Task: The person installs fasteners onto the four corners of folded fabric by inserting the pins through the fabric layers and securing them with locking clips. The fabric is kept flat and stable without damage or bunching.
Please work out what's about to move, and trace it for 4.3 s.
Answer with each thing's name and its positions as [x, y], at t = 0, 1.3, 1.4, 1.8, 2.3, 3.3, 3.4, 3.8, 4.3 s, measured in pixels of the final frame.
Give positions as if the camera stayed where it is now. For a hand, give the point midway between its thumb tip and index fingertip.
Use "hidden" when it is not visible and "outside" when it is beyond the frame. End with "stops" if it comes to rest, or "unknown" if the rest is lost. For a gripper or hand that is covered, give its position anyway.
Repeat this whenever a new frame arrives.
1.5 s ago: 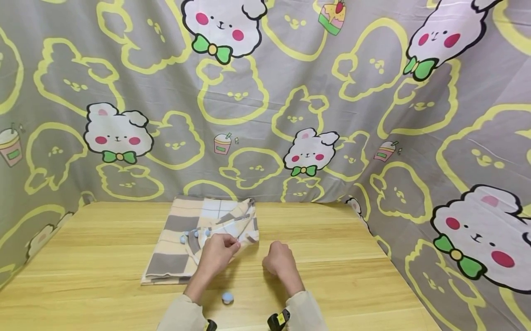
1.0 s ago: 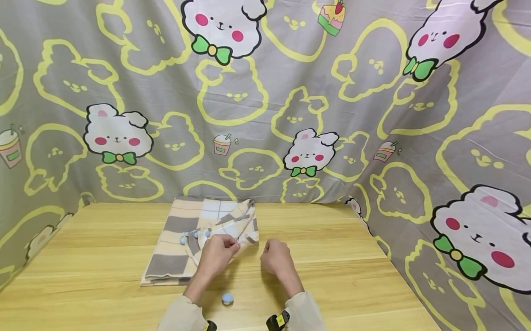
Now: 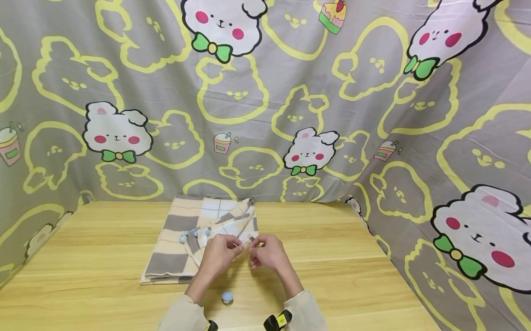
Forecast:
small white fastener pin: [251, 240] [249, 242] [249, 242] [248, 246] [247, 251] stops

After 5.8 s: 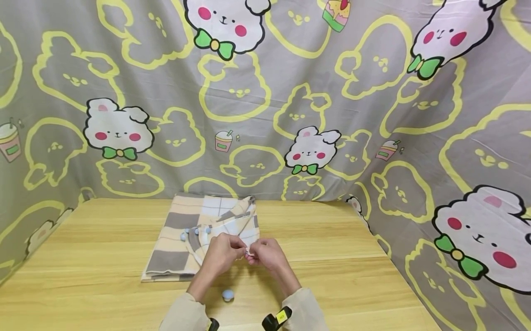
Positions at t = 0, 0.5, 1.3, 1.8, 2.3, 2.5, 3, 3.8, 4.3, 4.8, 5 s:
round blue fastener cap: [228, 295] [228, 295] [228, 295] [228, 295] [228, 296] [227, 297] [232, 283] [236, 254] [239, 238] stops
left hand: [246, 253] [244, 253] [242, 250] [233, 266] [230, 297] [230, 297] [236, 283] [239, 239] stops

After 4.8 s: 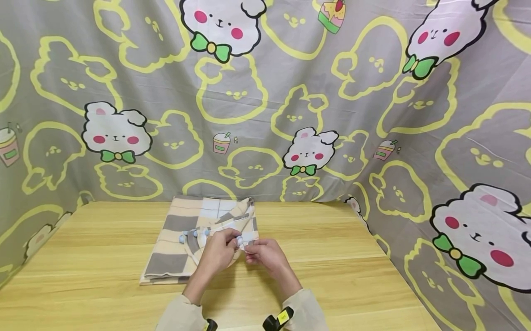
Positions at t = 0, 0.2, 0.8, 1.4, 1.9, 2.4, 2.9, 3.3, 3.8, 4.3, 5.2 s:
round blue fastener cap: [240, 240] [240, 240] [241, 237] [243, 240] [244, 239] [245, 240] [245, 244] [246, 243] [247, 246] [251, 256] [254, 266]
left hand: [240, 240] [239, 240] [242, 239] [243, 240] [240, 238] [243, 244] [243, 243] [244, 245] [245, 255] [251, 264] [252, 267]
right hand: [245, 250] [244, 250] [243, 250] [243, 245] [244, 241] [243, 241] [243, 243] [244, 243] [246, 248] [253, 257] [252, 262]

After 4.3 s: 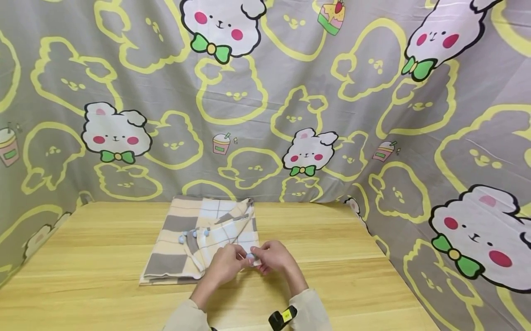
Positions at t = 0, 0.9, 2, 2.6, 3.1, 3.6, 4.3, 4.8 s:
round blue fastener cap: [251, 257] [254, 267] stops
left hand: [251, 264] [252, 267] [197, 241] [193, 238] [196, 238] [199, 247] [214, 243] [242, 260]

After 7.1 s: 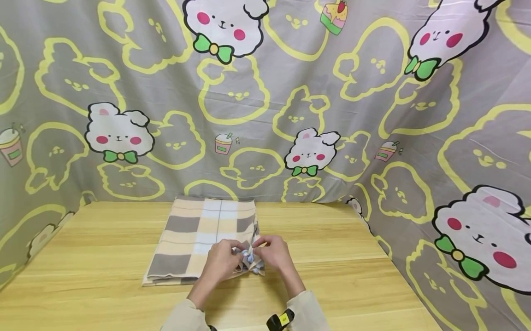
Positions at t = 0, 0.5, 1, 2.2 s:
left hand: [244, 256] [241, 256] [250, 250] [256, 260]

